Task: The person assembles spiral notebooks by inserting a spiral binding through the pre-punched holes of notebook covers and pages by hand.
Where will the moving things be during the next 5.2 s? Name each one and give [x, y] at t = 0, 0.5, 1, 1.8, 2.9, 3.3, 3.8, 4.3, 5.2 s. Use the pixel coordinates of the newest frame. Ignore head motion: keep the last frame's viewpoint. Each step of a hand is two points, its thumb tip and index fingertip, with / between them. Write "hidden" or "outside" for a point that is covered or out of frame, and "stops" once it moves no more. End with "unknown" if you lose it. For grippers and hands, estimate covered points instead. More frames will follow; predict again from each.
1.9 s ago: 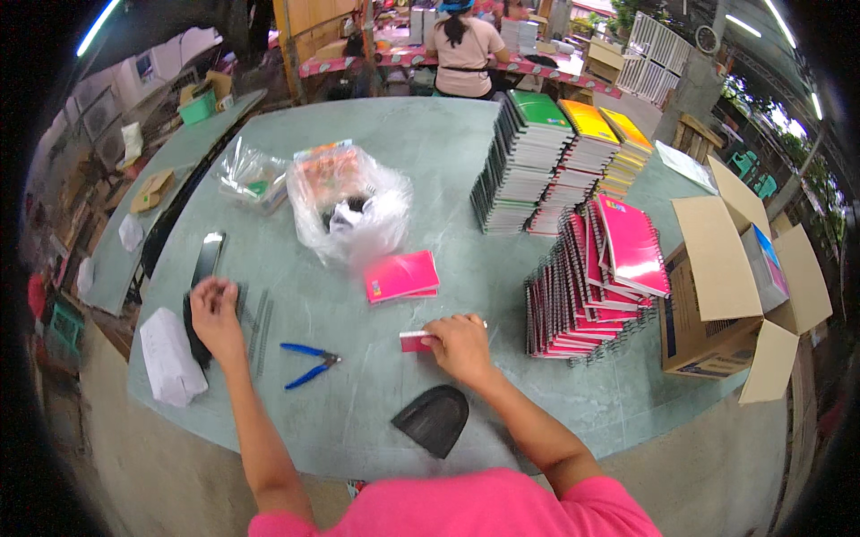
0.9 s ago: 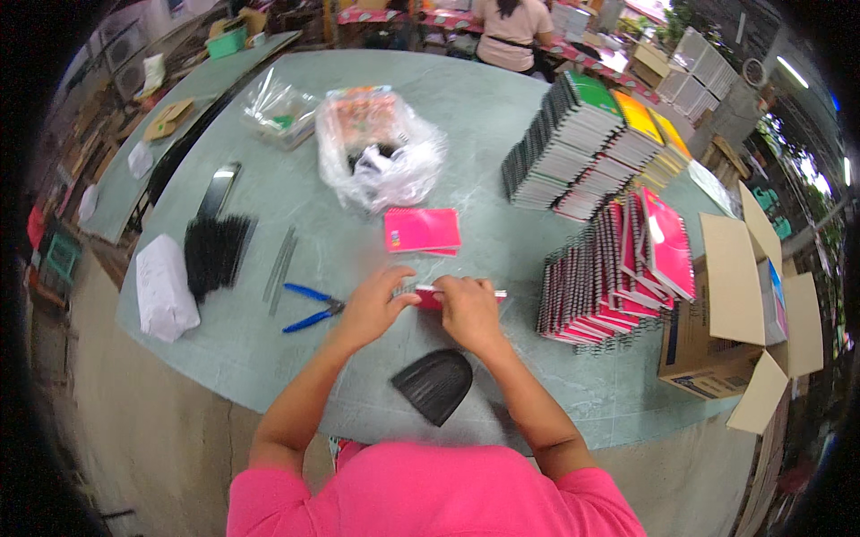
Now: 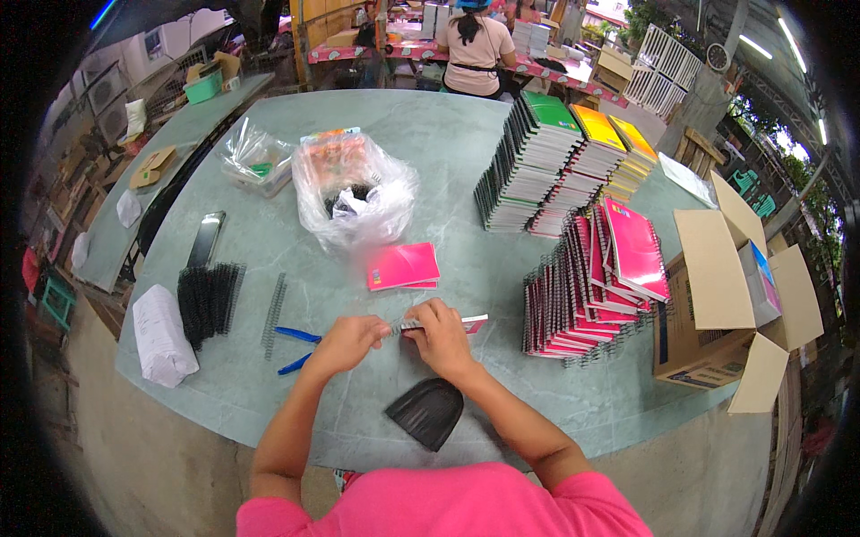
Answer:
pink notebook: [450, 325] [454, 325] [429, 323] [438, 323] [451, 323] [429, 320] [450, 328] [455, 327] [413, 325]
black rubber pad: [427, 412] [427, 412] [435, 416] [406, 315] [429, 328] [428, 393] [423, 403] stops
black spiral coil: [395, 328] [401, 320] [395, 301] hidden hidden [409, 308] [443, 325] [453, 319] [411, 312]
left hand: [387, 332]/[383, 325] [389, 331]/[385, 320] [439, 394]/[450, 364] [387, 302]/[387, 287] [425, 319]/[428, 303] [437, 368]/[438, 349] [438, 331]/[431, 316] [440, 332]/[434, 318] [467, 337]/[470, 326]
right hand: [408, 330]/[412, 315] [414, 326]/[414, 311] [456, 320]/[453, 310] [450, 327]/[446, 318] [440, 330]/[433, 315] [441, 330]/[437, 314] [451, 335]/[446, 321] [461, 329]/[461, 313] [457, 337]/[458, 333]

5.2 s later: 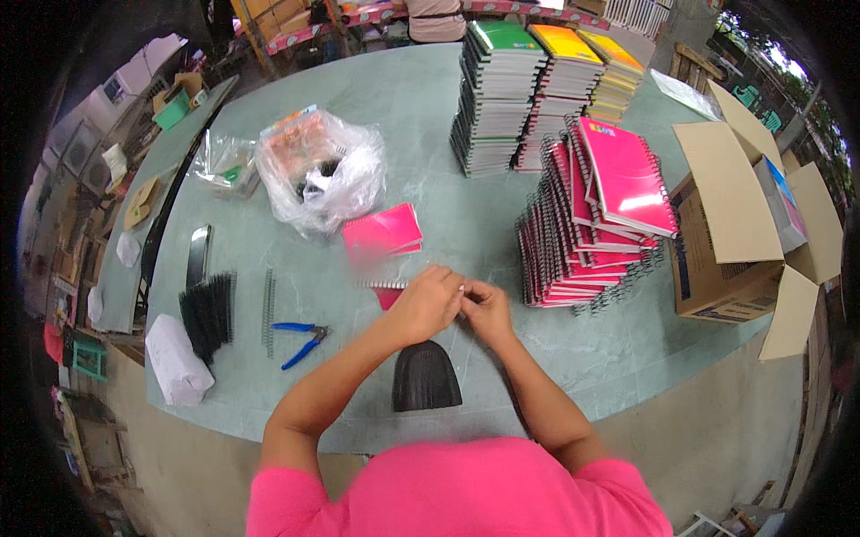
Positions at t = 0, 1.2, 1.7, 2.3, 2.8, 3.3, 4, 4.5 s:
pink notebook: [396, 297] [655, 184] stops
pink notebook: [382, 231] [382, 231] [430, 281] [414, 288] [418, 288] [433, 288] [441, 286] [441, 287]
black spiral coil: [390, 285] [624, 172] stops
black spiral coil: [270, 313] [270, 313] [270, 313] [279, 274] [312, 284] [361, 299] [377, 300] [377, 294]
black spiral coil: [267, 310] [267, 310] [267, 310] [282, 273] [292, 256] stops
left hand: [460, 299]/[461, 285] [458, 185]/[466, 159] [399, 298]/[400, 288] [284, 287]/[275, 282] [324, 295]/[334, 267] [389, 297]/[381, 288] [363, 302]/[361, 300] [379, 299]/[374, 286]
right hand: [454, 298]/[455, 293] [451, 290]/[450, 292] [443, 271]/[438, 268] [420, 289]/[425, 279] [408, 282]/[408, 274] [398, 291]/[409, 285] [381, 298]/[383, 286] [395, 291]/[395, 283]

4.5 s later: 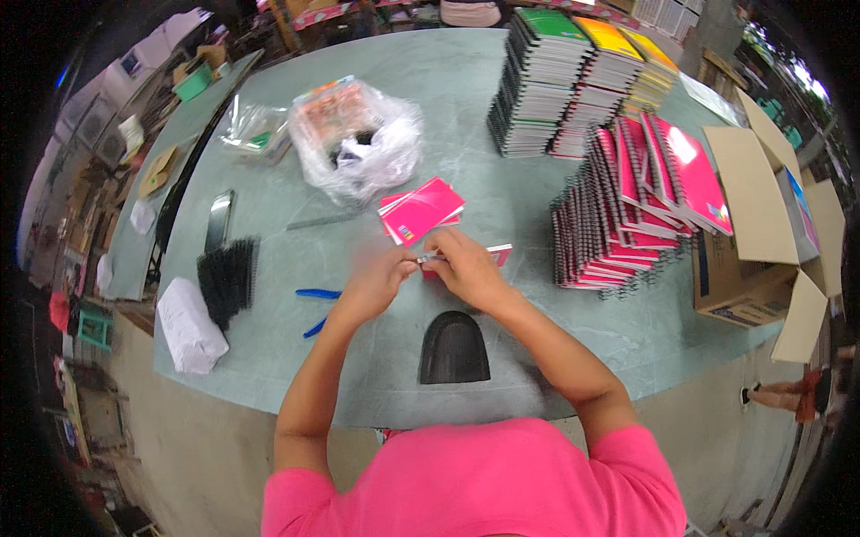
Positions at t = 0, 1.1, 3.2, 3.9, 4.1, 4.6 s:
pink notebook: [477, 260] [463, 265] [447, 270] [459, 277] [468, 274] [418, 269]
black rubber pad: [454, 349] [409, 261] [461, 353] [453, 349] stops
black spiral coil: [419, 260] hidden [445, 263] [415, 259] [418, 250] [415, 261]
left hand: [411, 271]/[406, 258] [397, 253]/[392, 229] [467, 327]/[473, 309] [473, 285]/[467, 274] [485, 276]/[485, 257] [482, 292]/[488, 275]
right hand: [428, 263]/[429, 256] [479, 266]/[476, 256] [460, 280]/[448, 266] [467, 285]/[466, 279] stops

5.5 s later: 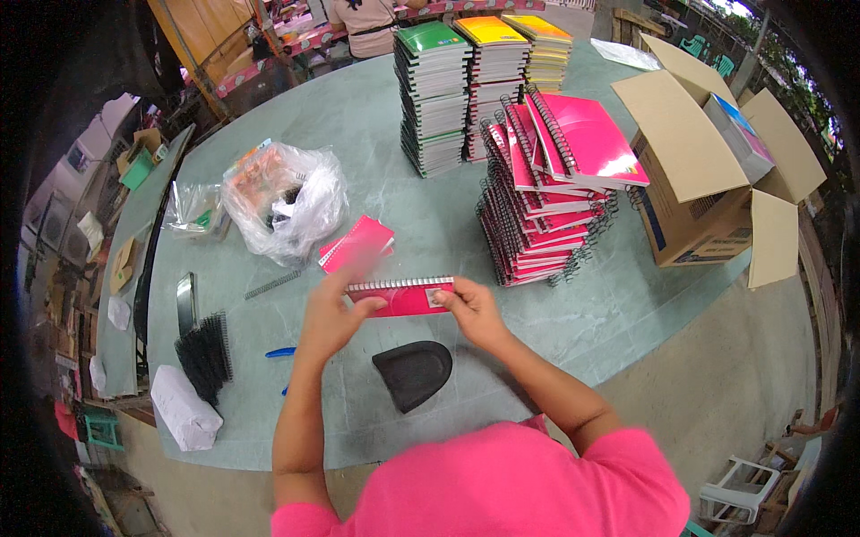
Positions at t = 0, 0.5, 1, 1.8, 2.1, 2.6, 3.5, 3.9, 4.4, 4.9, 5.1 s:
pink notebook: [400, 298] [381, 233] [584, 133] [592, 132] stops
pink notebook: [357, 246] [357, 246] [357, 246] [367, 235] [413, 250] [409, 288] [401, 304] [409, 294] stops
black spiral coil: [399, 283] [384, 186] [620, 139] [629, 138] stops
black spiral coil: [273, 283] [273, 283] [273, 283] [273, 283] [273, 283] [273, 283] [282, 298] [305, 304] [340, 336] [338, 317] [339, 334]
left hand: [383, 305]/[366, 274] [301, 209]/[318, 210] [563, 182]/[579, 159] [361, 268]/[362, 257] [410, 300]/[400, 275] [390, 305]/[379, 289] [310, 296]/[300, 287] [326, 305]/[331, 297] [365, 309]/[373, 307] [369, 313]/[366, 309] [362, 308]/[367, 312]
right hand: [433, 297]/[429, 292] [609, 235]/[623, 187] [659, 193]/[656, 155] [439, 301]/[435, 285] [430, 271]/[426, 265] [431, 288]/[434, 272] [393, 308]/[392, 301] [395, 298]/[396, 294] [391, 303]/[385, 296] stops

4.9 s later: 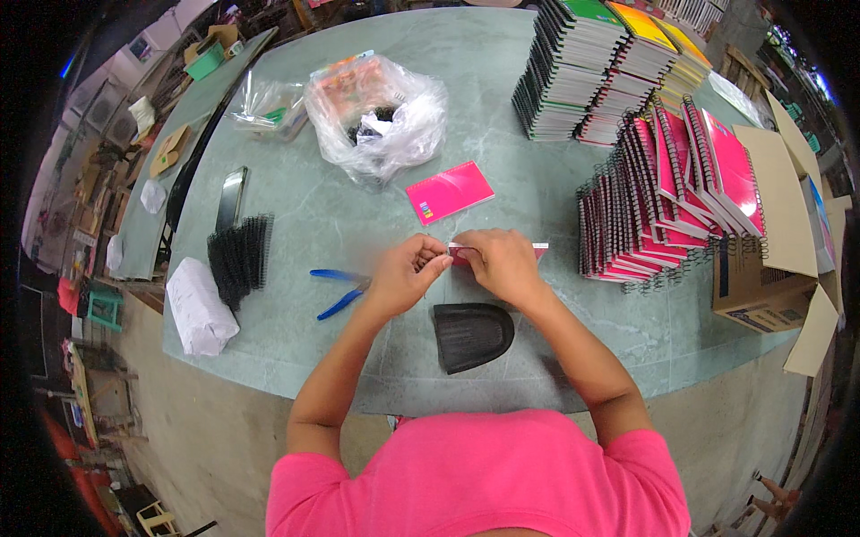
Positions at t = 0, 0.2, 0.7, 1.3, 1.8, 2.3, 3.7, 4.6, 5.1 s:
pink notebook: [490, 252] [491, 253] [491, 254] [510, 247] [511, 240] [488, 234] [480, 254] [485, 251] [472, 244]
black rubber pad: [473, 337] [473, 337] [473, 337] [473, 337] [473, 337] [447, 257] [467, 294] stops
black spiral coil: [433, 256] [425, 275] [437, 249] [436, 242] [452, 243] [449, 213] [434, 252] [445, 249] [449, 238]
left hand: [446, 259]/[443, 253] [439, 251]/[441, 257] [445, 247]/[439, 237] [427, 256]/[424, 245] [452, 271]/[452, 254] [440, 251]/[442, 224] [429, 265]/[426, 246] [429, 261]/[426, 247] [431, 250]/[427, 231]
right hand: [467, 252]/[462, 245] [467, 255]/[461, 247] [468, 258]/[462, 246] [448, 246]/[453, 233] [452, 256]/[453, 235] [502, 234]/[499, 222] [494, 254]/[489, 245] [478, 262]/[470, 250] [483, 249]/[483, 238]

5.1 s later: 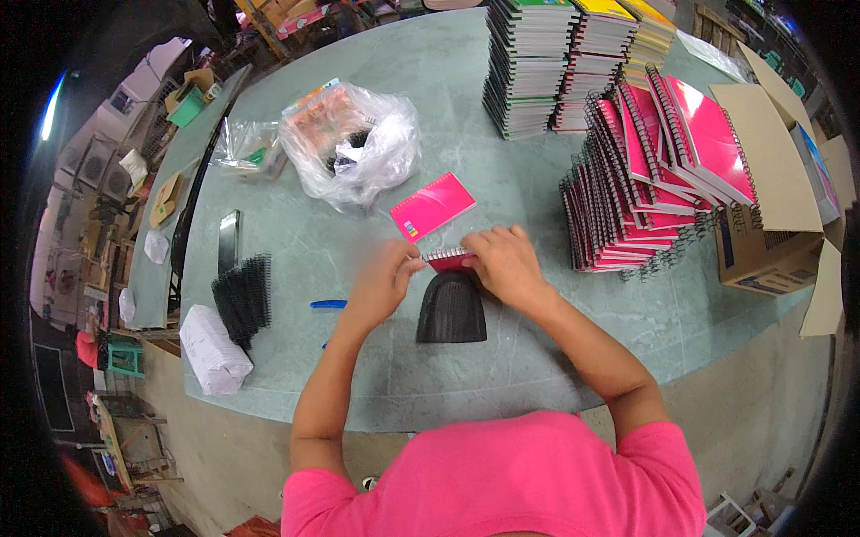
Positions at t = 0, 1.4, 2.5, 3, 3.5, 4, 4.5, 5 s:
pink notebook: [460, 256] [470, 258] [476, 267] [478, 268] [471, 268] [462, 270] stops
black rubber pad: [451, 309] [459, 312] [418, 277] [418, 267] [459, 350] stops
black spiral coil: [433, 255] [404, 250] [448, 255] [455, 257] [399, 280] [447, 260] [440, 267] [436, 269]
left hand: [420, 268]/[414, 250] [451, 302]/[446, 277] [418, 267]/[408, 254] [401, 250]/[391, 235] [463, 306]/[460, 288] [448, 272]/[443, 261] [439, 277]/[434, 263] [426, 286]/[414, 276]
right hand: [471, 259]/[470, 248] [484, 257]/[482, 250] [484, 267]/[480, 256] [483, 269]/[481, 258] [453, 273]/[450, 261] [462, 267]/[463, 259] [458, 274]/[460, 262] [458, 275]/[461, 266]

